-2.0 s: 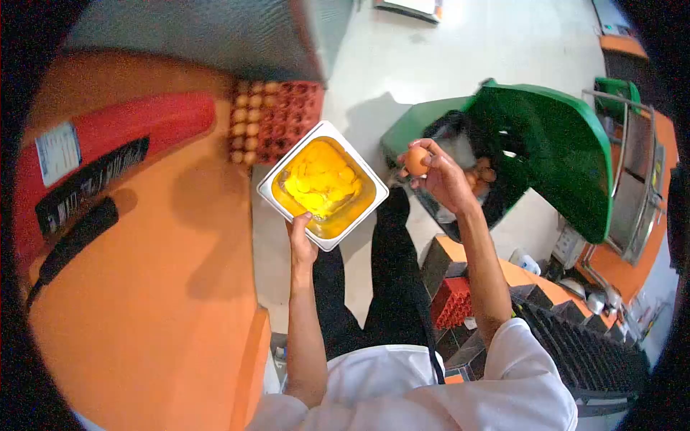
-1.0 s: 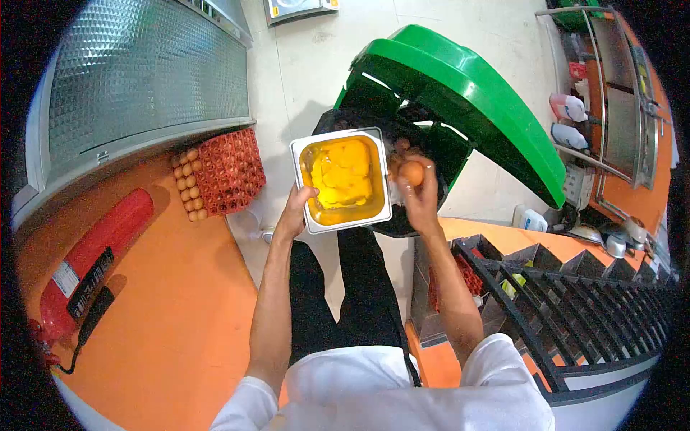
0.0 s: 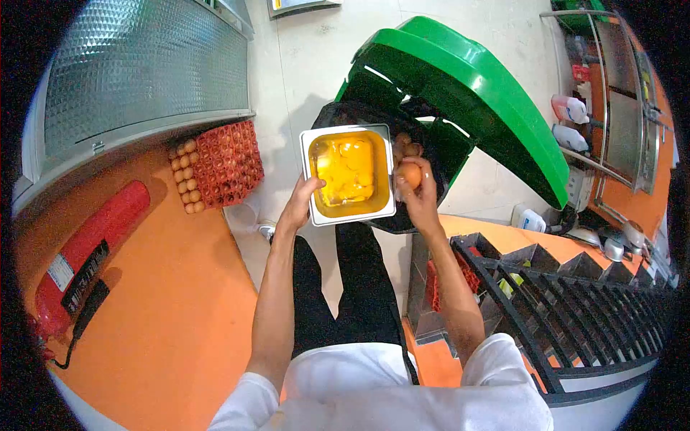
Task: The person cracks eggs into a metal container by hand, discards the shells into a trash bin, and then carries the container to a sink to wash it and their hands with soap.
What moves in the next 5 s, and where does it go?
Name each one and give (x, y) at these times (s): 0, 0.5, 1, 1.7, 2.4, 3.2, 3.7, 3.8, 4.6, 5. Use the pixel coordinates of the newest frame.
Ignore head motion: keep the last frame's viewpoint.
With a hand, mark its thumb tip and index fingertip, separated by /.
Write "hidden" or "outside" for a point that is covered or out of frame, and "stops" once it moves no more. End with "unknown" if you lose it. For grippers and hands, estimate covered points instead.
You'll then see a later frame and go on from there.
square metal container: (347, 173) (368, 166) (370, 169) (328, 175) (229, 264) (213, 267) (211, 265) (209, 264) (192, 272) (198, 271)
brown egg: (409, 175) (391, 164) (383, 164) hidden hidden hidden hidden hidden hidden hidden
brown egg: (191, 184) (191, 184) (191, 184) (191, 184) (191, 184) (191, 183) (191, 183) (194, 185) (201, 292) (201, 285)
left hand: (322, 182)/(327, 168) (344, 174)/(340, 146) (346, 179)/(336, 148) (308, 197)/(301, 169) (226, 286)/(220, 270) (207, 290)/(211, 277) (205, 289)/(207, 277) (203, 288)/(205, 274) (180, 287)/(187, 269) (184, 282)/(193, 266)
right hand: (396, 181)/(404, 163) (381, 175)/(391, 152) (373, 171)/(389, 148) (409, 167)/(420, 149) (201, 187)/(196, 175) (201, 181)/(192, 176) (193, 186)/(189, 176) (190, 186)/(190, 173) (192, 290)/(200, 276) (196, 288)/(196, 272)

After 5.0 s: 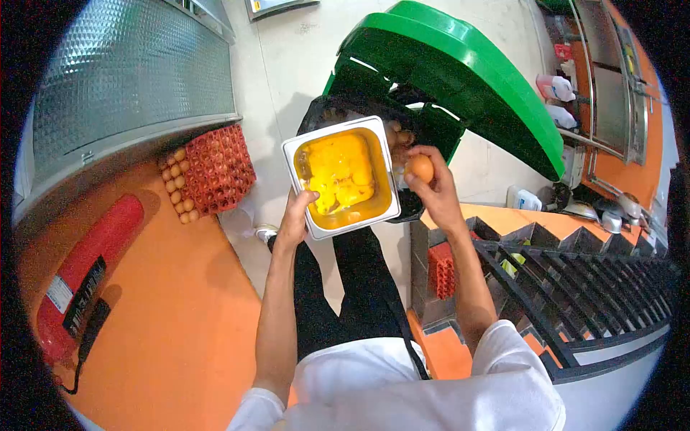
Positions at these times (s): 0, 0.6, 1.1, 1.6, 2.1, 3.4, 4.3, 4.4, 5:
square metal container: (341, 177) (372, 167) (369, 166) (374, 164) (375, 164) (356, 164) (245, 267) (233, 280) (204, 312)
brown egg: (189, 205) (189, 205) (189, 205) (189, 205) (189, 205) (189, 205) (189, 205) (189, 205) (136, 250)
left hand: (313, 192)/(320, 175) (347, 187)/(327, 145) (348, 187)/(321, 141) (354, 185)/(321, 139) (355, 187)/(320, 138) (338, 191)/(302, 143) (241, 298)/(232, 275) (230, 310)/(224, 290) (203, 337)/(203, 324)
right hand: (406, 175)/(410, 153) (423, 178)/(422, 159) (408, 173)/(406, 163) (412, 168)/(413, 160) (414, 157)/(416, 155) (415, 148)/(396, 162) (265, 165)/(265, 152) (215, 187)/(215, 175) (170, 228)/(168, 212)

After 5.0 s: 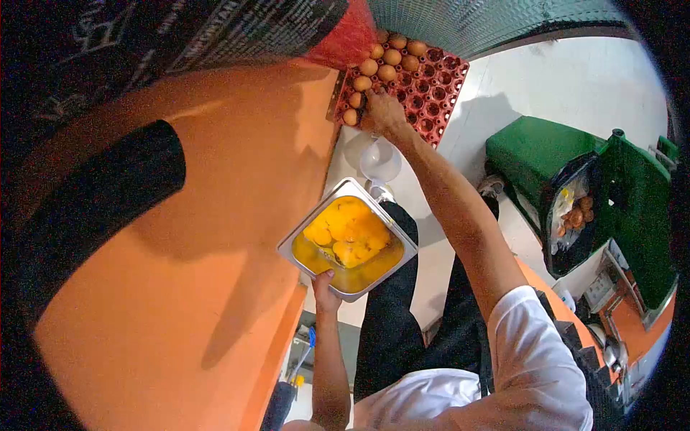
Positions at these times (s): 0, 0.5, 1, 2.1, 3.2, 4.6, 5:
square metal container: (347, 239) (362, 230) (371, 293) (597, 419) hidden (296, 420) (212, 336)
brown egg: (373, 103) (428, 118) (584, 322) hidden hidden hidden hidden
left hand: (328, 271)/(326, 252) (337, 268)/(336, 240) (296, 331)/(323, 272) unknown
right hand: (362, 116)/(371, 98) (435, 117)/(419, 110) (577, 417)/(629, 352) unknown

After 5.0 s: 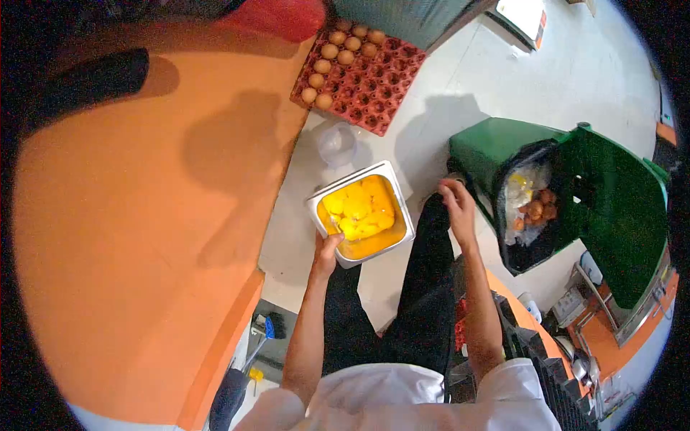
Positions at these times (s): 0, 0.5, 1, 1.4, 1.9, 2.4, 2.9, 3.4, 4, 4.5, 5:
square metal container: (360, 213) (296, 211) (301, 196) (307, 191) (313, 190) (315, 190) (317, 189) (318, 187) (321, 179) (325, 174) (326, 174)
left hand: (339, 234)/(333, 210) (282, 229)/(284, 219) (286, 212)/(286, 200) (290, 204)/(293, 194) (298, 199)/(300, 190) (301, 195)/(301, 187) (303, 194)/(302, 184) (303, 188)/(304, 181) (307, 175)/(309, 179) (312, 166)/(313, 174) (317, 154)/(315, 171)
right hand: (445, 188)/(442, 183) (354, 174)/(352, 176) (351, 179)/(350, 182) (353, 180)/(352, 181) (357, 176)/(358, 178) (360, 178)/(361, 179) (363, 177)/(363, 180) (366, 177)/(366, 179) (369, 176)/(371, 180) (374, 182)/(375, 187) (384, 193)/(385, 199)

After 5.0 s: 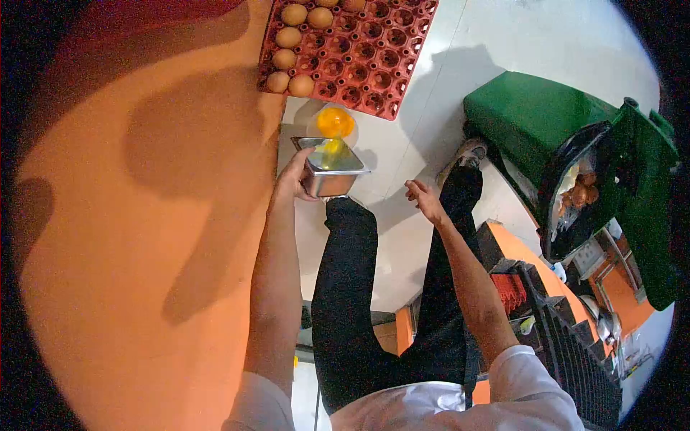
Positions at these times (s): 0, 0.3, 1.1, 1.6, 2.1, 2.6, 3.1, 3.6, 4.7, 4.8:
square metal container: (330, 168) (332, 166) (331, 167) (330, 169) (328, 170) (317, 179) (313, 193) (550, 239) (615, 231) (619, 235)
brown egg: (301, 86) (301, 86) (301, 86) (301, 86) (301, 86) (301, 86) (355, 103) (607, 243) (630, 245) (630, 240)
left hand: (314, 146)/(314, 164) (316, 139)/(313, 159) (317, 137)/(313, 160) (310, 153)/(307, 167) (311, 181)/(314, 170) (304, 197)/(297, 177) (290, 214)/(290, 199) (530, 251)/(524, 226) (621, 231)/(604, 188) (622, 236)/(611, 186)
right hand: (409, 182)/(407, 186) (419, 188)/(416, 194) (430, 195)/(424, 203) (431, 205)/(425, 211) (434, 156)/(436, 141) (301, 92)/(306, 76) (345, 119)/(349, 97) (617, 268)/(625, 238) (640, 255)/(640, 239) (641, 251)/(640, 235)

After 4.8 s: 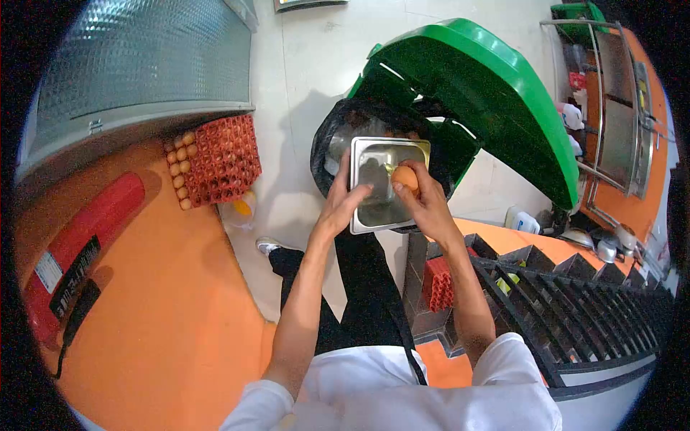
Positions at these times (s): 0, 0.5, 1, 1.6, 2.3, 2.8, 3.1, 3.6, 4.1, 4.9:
square metal container: (388, 184) (372, 180) (299, 198) (212, 282) (196, 275) (253, 245) (296, 222) (346, 219) (343, 223) (257, 261)
brown egg: (185, 204) (185, 204) (185, 204) (184, 202) (189, 237) (289, 255) (384, 208) (366, 208) (373, 213) hidden
left hand: (369, 188)/(349, 154) (354, 194)/(325, 153) (278, 221)/(269, 196) (204, 302)/(208, 293) (185, 296)/(192, 283) (222, 261)/(235, 247) (261, 230)/(273, 218) (323, 228)/(304, 184) (323, 231)/(294, 186) (239, 283)/(233, 248)
right hand: (398, 185)/(404, 168) (403, 174)/(403, 172) (403, 152)/(415, 133) (184, 208)/(182, 201) (185, 242)/(183, 230) (278, 263)/(286, 243) (378, 214)/(376, 192) (354, 212)/(364, 193) (362, 208)/(372, 207) (281, 163)/(292, 136)

